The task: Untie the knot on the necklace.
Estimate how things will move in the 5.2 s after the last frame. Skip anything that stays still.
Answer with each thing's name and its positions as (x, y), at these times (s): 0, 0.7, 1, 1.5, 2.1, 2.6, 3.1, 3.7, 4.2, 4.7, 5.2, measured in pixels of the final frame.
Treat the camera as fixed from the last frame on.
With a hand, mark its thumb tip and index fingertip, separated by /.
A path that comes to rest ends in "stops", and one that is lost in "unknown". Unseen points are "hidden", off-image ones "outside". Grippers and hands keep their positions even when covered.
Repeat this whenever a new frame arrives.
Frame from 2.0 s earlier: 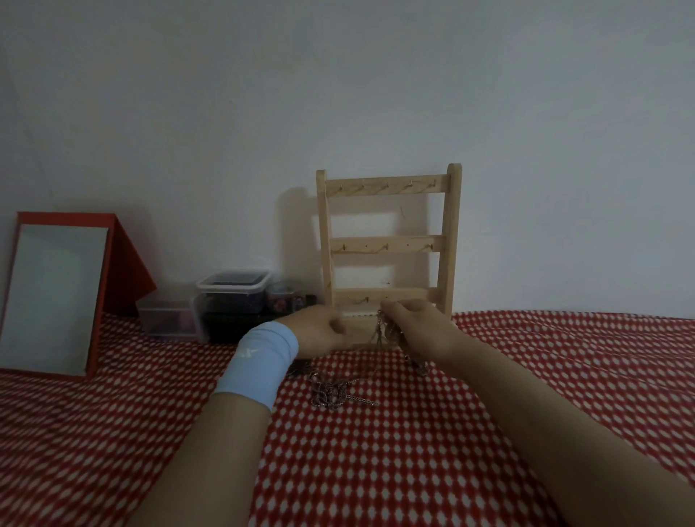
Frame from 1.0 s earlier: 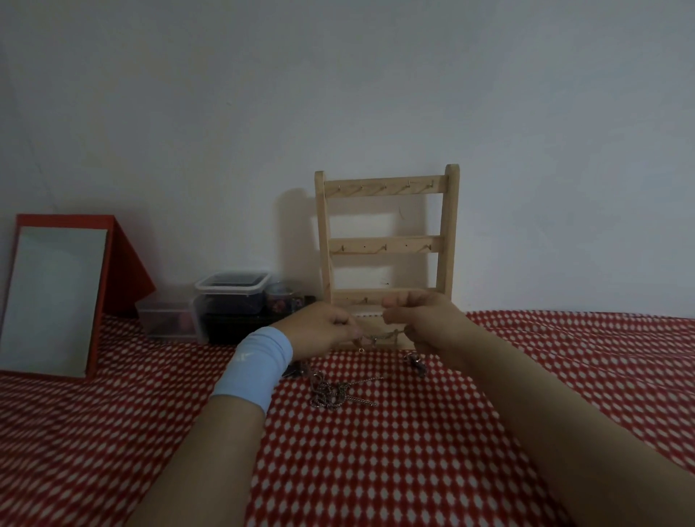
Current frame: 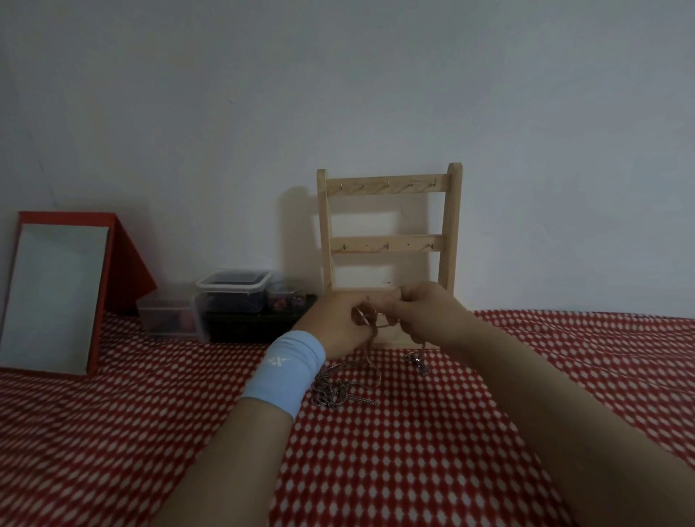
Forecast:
tangled metal chain necklace with pendants: (367, 348) (360, 369) (362, 351) (352, 347) (360, 338) (364, 342) (367, 346) (359, 349) (360, 356) (359, 357) (362, 364)
left hand: (377, 329)/(379, 320) (344, 338)/(348, 337) (372, 327)/(381, 334) (367, 308)/(370, 319) (365, 296)/(366, 312) (367, 304)/(364, 296) (381, 306)/(379, 313) (361, 296)/(371, 294) (356, 292)/(372, 297) (352, 294)/(355, 309) (364, 296)/(367, 309)
right hand: (376, 300)/(384, 317) (381, 324)/(381, 338) (389, 304)/(384, 321) (372, 318)/(373, 327) (376, 322)/(375, 319) (376, 310)/(372, 323) (376, 308)/(379, 311) (379, 293)/(377, 312) (375, 295)/(362, 308) (371, 304)/(368, 312) (369, 301)/(366, 311)

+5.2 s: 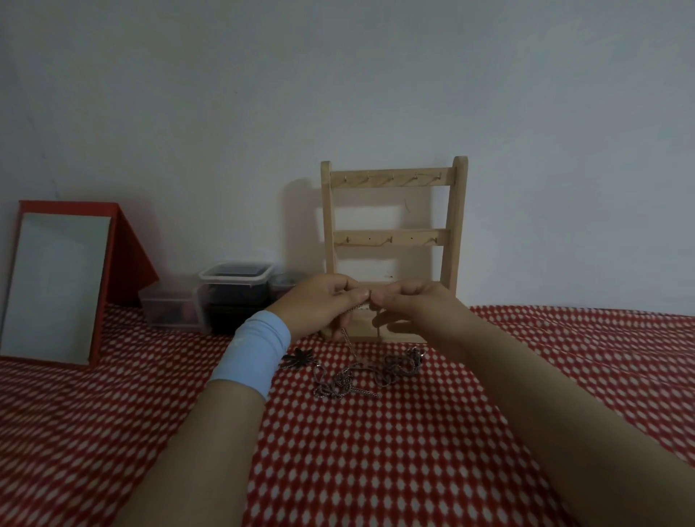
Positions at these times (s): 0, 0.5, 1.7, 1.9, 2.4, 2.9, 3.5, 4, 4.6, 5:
left hand: (367, 289)/(370, 302) (366, 308)/(366, 321) (359, 300)/(367, 314) (361, 299)/(370, 309) (364, 306)/(365, 303) (367, 303)/(371, 304) (363, 317)/(361, 326) (367, 304)/(368, 304) (361, 303)/(363, 304) (366, 296)/(366, 290)
right hand: (372, 295)/(369, 304) (372, 312)/(371, 327) (364, 317)/(372, 321) (369, 315)/(367, 312) (368, 313)/(367, 332) (362, 285)/(371, 312) (366, 299)/(372, 319) (369, 288)/(371, 311) (362, 301)/(366, 327) (367, 292)/(361, 308)

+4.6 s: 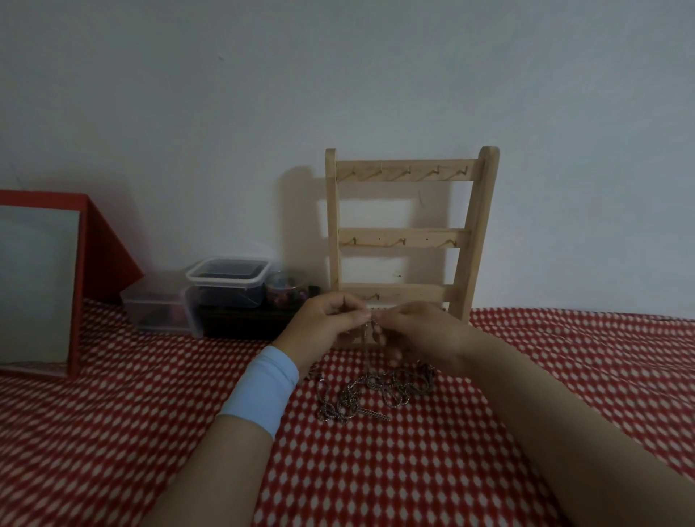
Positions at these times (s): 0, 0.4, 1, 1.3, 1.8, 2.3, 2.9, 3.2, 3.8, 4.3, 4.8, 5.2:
tangled metal chain necklace with pendants: (369, 373) (379, 369) (379, 370) (377, 367) (371, 363) (377, 370) (348, 388) (339, 397) (360, 400) (351, 365) (333, 394) (372, 376)
left hand: (369, 314)/(372, 317) (376, 307)/(376, 299) (362, 304)/(373, 306) (341, 299)/(346, 310) (334, 284)/(340, 305) (339, 308)/(322, 332) (267, 317)/(275, 324) (288, 316)/(273, 328) (347, 411)/(355, 394) (338, 348)/(337, 372) (294, 385)/(293, 379) (373, 391)/(371, 384)
right hand: (370, 312)/(375, 341) (377, 302)/(369, 321) (378, 295)/(373, 323) (391, 286)/(420, 314) (403, 296)/(405, 298) (382, 277)/(385, 291) (358, 339)/(357, 294) (349, 374)/(336, 376) (398, 381)/(384, 383) (368, 368)/(366, 375) (374, 374)/(362, 371) (373, 357)/(366, 352)

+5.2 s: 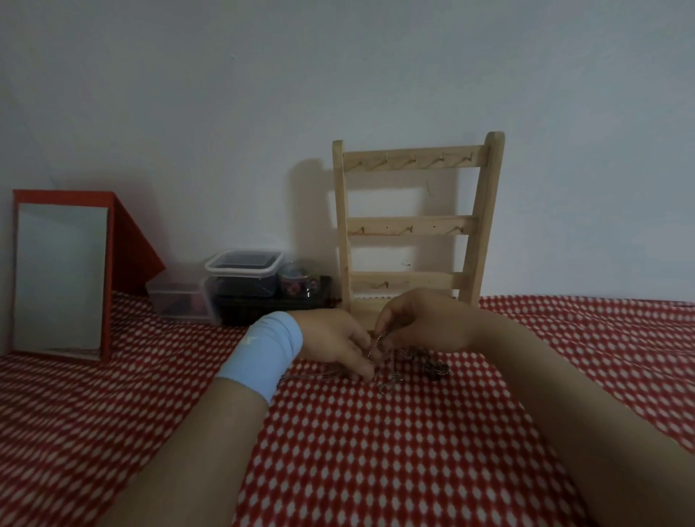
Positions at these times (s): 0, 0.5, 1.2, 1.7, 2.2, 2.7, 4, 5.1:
tangled metal chain necklace with pendants: (380, 359) (376, 354) (363, 346) (354, 338) (363, 347) (371, 355) (360, 330) (354, 347)
left hand: (381, 373)/(380, 367) (361, 340)/(370, 356) (342, 331)/(351, 340) (312, 307)/(315, 315) (354, 337)/(360, 312) (363, 332)/(359, 345) (349, 315)/(345, 328) (356, 313)/(372, 319)
right hand: (381, 341)/(374, 336) (401, 339)/(391, 337) (367, 330)/(367, 330) (360, 338)/(365, 351) (363, 330)/(355, 342) (368, 334)/(366, 338) (378, 277)/(411, 291) (387, 304)/(381, 316)

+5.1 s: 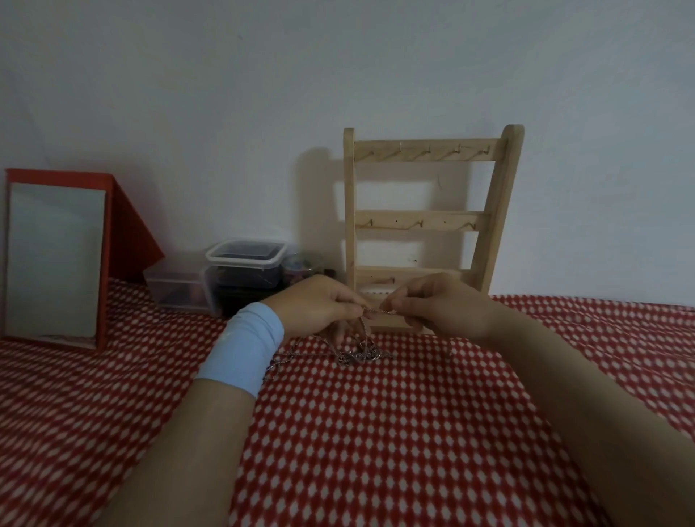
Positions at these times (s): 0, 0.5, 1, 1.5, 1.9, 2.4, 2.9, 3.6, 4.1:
left hand: (362, 309)/(379, 315) (361, 305)/(370, 294) (364, 300)/(364, 306) (367, 307)/(368, 315) (359, 292)/(364, 307) (372, 281)/(378, 299) (374, 286)/(379, 299) (373, 295)/(377, 306) (361, 291)/(364, 294)
right hand: (395, 299)/(388, 312) (374, 307)/(363, 306) (368, 304)/(365, 306) (370, 313)/(374, 319) (371, 307)/(371, 308) (373, 300)/(371, 303) (373, 306)/(370, 309) (381, 283)/(377, 309) (384, 278)/(379, 299)

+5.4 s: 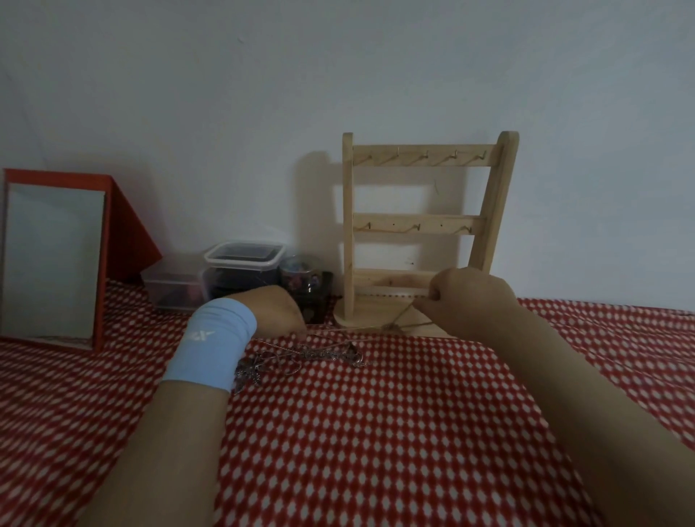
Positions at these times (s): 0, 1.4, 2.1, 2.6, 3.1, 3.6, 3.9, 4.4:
tangled metal chain necklace with pendants: (331, 350) (353, 339) (348, 341) (353, 347) (356, 333) (362, 346) (352, 349) (349, 341)
left hand: (307, 334)/(305, 336) (365, 306)/(375, 328) (364, 303)/(372, 326) (366, 313)/(366, 322) (342, 314)/(341, 329) (394, 325)/(401, 322) (351, 291)/(352, 312) (335, 258)/(337, 274)
right hand: (412, 295)/(433, 308) (380, 308)/(376, 312) (368, 313)/(364, 310) (388, 312)/(384, 315) (399, 271)/(398, 269) (396, 271)/(381, 250) (426, 283)/(410, 268) (390, 310)/(396, 332)

